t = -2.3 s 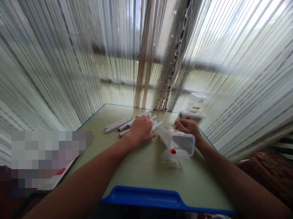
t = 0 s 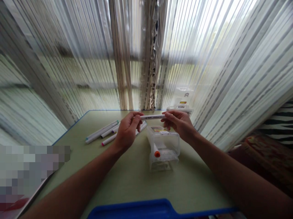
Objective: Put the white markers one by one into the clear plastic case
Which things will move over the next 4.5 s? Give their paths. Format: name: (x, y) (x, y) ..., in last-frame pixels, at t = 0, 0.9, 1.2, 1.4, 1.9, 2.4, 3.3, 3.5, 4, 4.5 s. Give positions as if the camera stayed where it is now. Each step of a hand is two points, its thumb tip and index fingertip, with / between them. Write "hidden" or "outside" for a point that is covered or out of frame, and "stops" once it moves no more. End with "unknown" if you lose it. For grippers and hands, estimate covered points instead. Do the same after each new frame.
left hand: (141, 116)/(144, 117) (143, 119)/(144, 117) (144, 119)/(145, 117) (145, 120)/(145, 117) (147, 121)/(146, 120) (143, 119)/(146, 119) (147, 120)/(146, 119) stops

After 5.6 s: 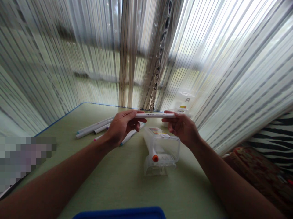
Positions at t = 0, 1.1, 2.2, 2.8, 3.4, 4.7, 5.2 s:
left hand: (140, 112)/(145, 114) (149, 122)/(146, 119) (142, 113)/(146, 118) (140, 111)/(145, 116) (145, 117)/(146, 120) (142, 117)/(145, 117) (142, 116)/(145, 119)
right hand: (174, 114)/(165, 114) (164, 120)/(163, 118) (169, 115)/(164, 115) (172, 114)/(164, 115) (171, 112)/(165, 115) (165, 118)/(163, 117) (168, 116)/(164, 116)

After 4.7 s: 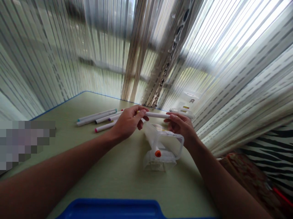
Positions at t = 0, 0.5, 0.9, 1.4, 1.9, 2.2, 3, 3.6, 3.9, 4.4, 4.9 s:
left hand: (147, 112)/(149, 113) (146, 111)/(149, 115) (143, 109)/(149, 112) (144, 110)/(149, 112) (149, 112)/(150, 115) (152, 115)/(151, 116) (151, 113)/(150, 115) (144, 110)/(148, 111) (144, 109)/(148, 112) (147, 112)/(148, 115) (153, 119)/(149, 119)
right hand: (170, 116)/(167, 115) (173, 114)/(168, 114) (175, 114)/(169, 113) (176, 113)/(169, 114) (172, 113)/(169, 114) (169, 115)/(168, 115) (171, 114)/(168, 115) (175, 112)/(169, 113) (175, 113)/(169, 113) (170, 115)/(169, 114) (166, 119)/(168, 119)

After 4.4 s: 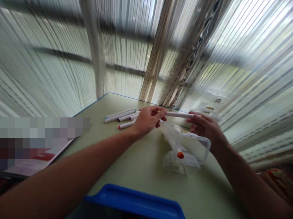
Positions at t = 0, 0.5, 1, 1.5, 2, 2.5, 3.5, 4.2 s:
left hand: (167, 112)/(167, 114) (173, 118)/(168, 118) (172, 115)/(170, 116) (166, 112)/(168, 114) (164, 109)/(168, 112) (162, 107)/(167, 110) (172, 114)/(168, 115) (171, 114)/(168, 115)
right hand: (193, 115)/(190, 114) (188, 119)/(189, 119) (189, 117)/(189, 117) (191, 116)/(189, 115) (194, 115)/(189, 114) (198, 114)/(190, 112) (192, 115)/(190, 115) (193, 114)/(190, 115)

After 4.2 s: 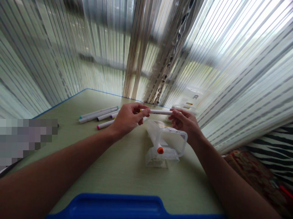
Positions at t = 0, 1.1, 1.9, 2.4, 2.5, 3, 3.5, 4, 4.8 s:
left hand: (152, 111)/(150, 112) (145, 105)/(149, 108) (151, 109)/(150, 111) (155, 114)/(149, 113) (155, 114)/(149, 113) (152, 111)/(150, 112) (146, 107)/(148, 109) (142, 107)/(147, 109) (145, 107)/(148, 110)

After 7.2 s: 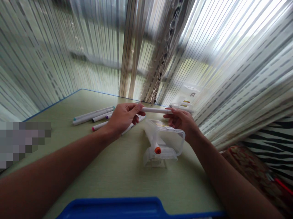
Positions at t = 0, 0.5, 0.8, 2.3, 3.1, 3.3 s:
left hand: (144, 106)/(145, 112) (140, 104)/(145, 108) (140, 105)/(145, 108) (148, 108)/(149, 108) (159, 117)/(158, 110) (159, 115)/(157, 110)
right hand: (170, 109)/(166, 110) (173, 109)/(166, 110) (173, 110)/(166, 109) (170, 110)/(168, 111) (166, 114)/(164, 114) (166, 114)/(164, 114)

